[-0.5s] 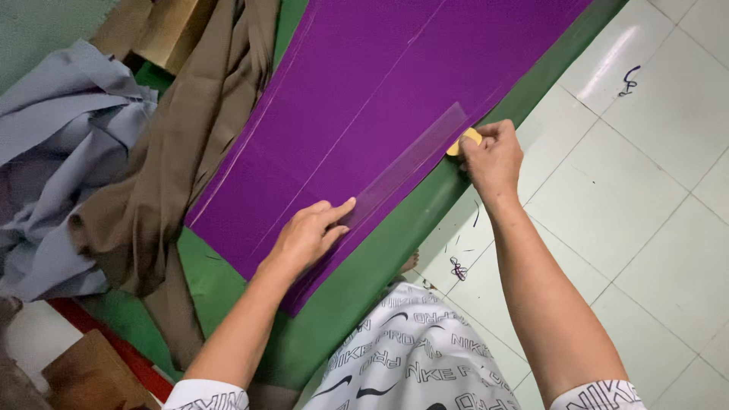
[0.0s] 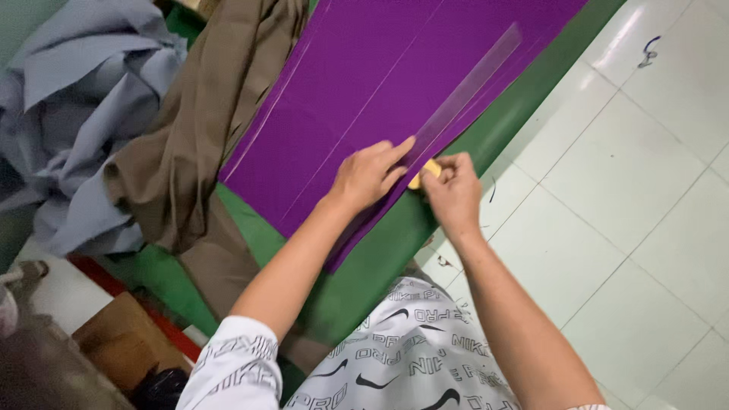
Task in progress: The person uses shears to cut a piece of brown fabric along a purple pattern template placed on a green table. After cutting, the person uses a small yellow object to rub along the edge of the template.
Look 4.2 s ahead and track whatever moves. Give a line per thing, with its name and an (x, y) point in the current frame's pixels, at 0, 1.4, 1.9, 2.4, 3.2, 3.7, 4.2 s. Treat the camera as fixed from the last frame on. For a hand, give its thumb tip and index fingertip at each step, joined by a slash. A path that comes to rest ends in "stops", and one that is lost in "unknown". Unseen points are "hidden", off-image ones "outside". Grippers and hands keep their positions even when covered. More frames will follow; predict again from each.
clear plastic ruler: (428, 131) (404, 150) (401, 155) outside (426, 64) outside outside
yellow tailor's chalk: (425, 174) (351, 264) (414, 222) (570, 102) outside outside outside
left hand: (402, 169)/(413, 142) (389, 182)/(394, 154) (383, 181)/(389, 149) (397, 65)/(392, 58) (399, 69)/(392, 78) (419, 88)/(373, 98) (418, 92)/(372, 103)
right hand: (427, 173)/(439, 164) (348, 265)/(361, 254) (419, 220)/(421, 207) (578, 96)/(566, 100) outside outside outside

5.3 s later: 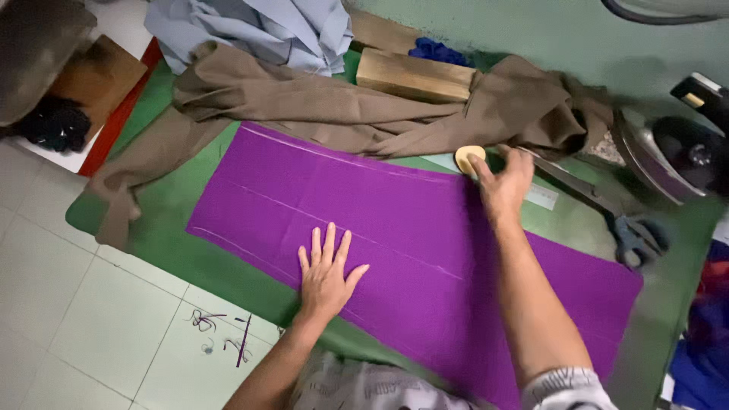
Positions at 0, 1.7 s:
purple fabric pattern template: (410, 257) (406, 293)
left hand: (365, 267)/(348, 233) (196, 267)/(183, 257)
right hand: (472, 161)/(500, 153) outside

